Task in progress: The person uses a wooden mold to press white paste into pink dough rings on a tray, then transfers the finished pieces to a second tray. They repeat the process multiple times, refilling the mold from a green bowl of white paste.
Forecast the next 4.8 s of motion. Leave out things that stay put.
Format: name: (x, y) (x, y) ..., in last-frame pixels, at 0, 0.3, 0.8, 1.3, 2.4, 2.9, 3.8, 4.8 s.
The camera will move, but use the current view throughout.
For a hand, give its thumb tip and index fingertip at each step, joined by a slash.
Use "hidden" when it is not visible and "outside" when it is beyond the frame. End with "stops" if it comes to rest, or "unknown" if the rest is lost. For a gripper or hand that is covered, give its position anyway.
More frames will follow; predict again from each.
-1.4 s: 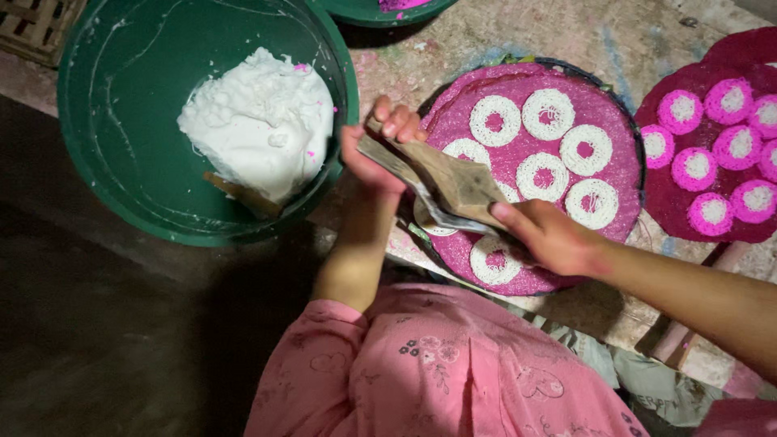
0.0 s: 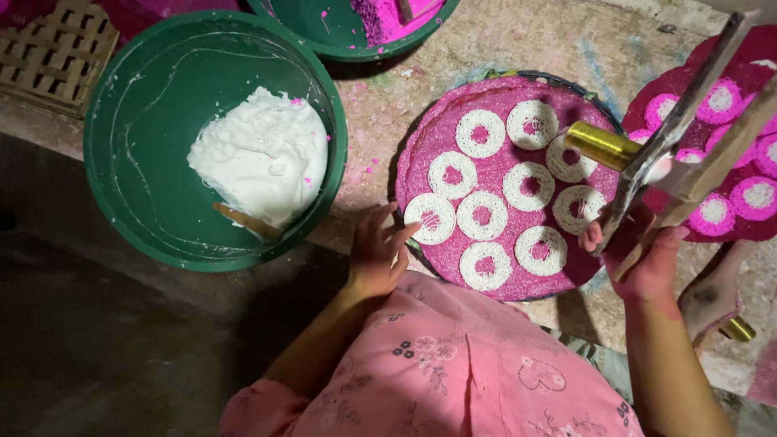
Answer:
wooden press with brass nozzle and white residue: (665, 164) (663, 166) (679, 71) (568, 18) stops
pink-stained wooden press with brass nozzle: (713, 300) (713, 300) (713, 300) (713, 300) (700, 308) (432, 253) (262, 60) outside
thin metal ring mold: (429, 218) (428, 217) (405, 213) (363, 231) hidden hidden (303, 167) hidden
left hand: (401, 245)/(414, 222) (410, 246)/(408, 209) (424, 240)/(392, 191) (395, 231)/(386, 199) (398, 177)/(397, 149) (446, 260)/(484, 220) (224, 87)/(265, 73) outside
right hand: (689, 231)/(618, 215) (683, 232)/(616, 217) (656, 125)/(633, 115) (568, 34)/(609, 25) (659, 326)/(711, 340) (514, 301)/(529, 271) (389, 96)/(414, 80) outside

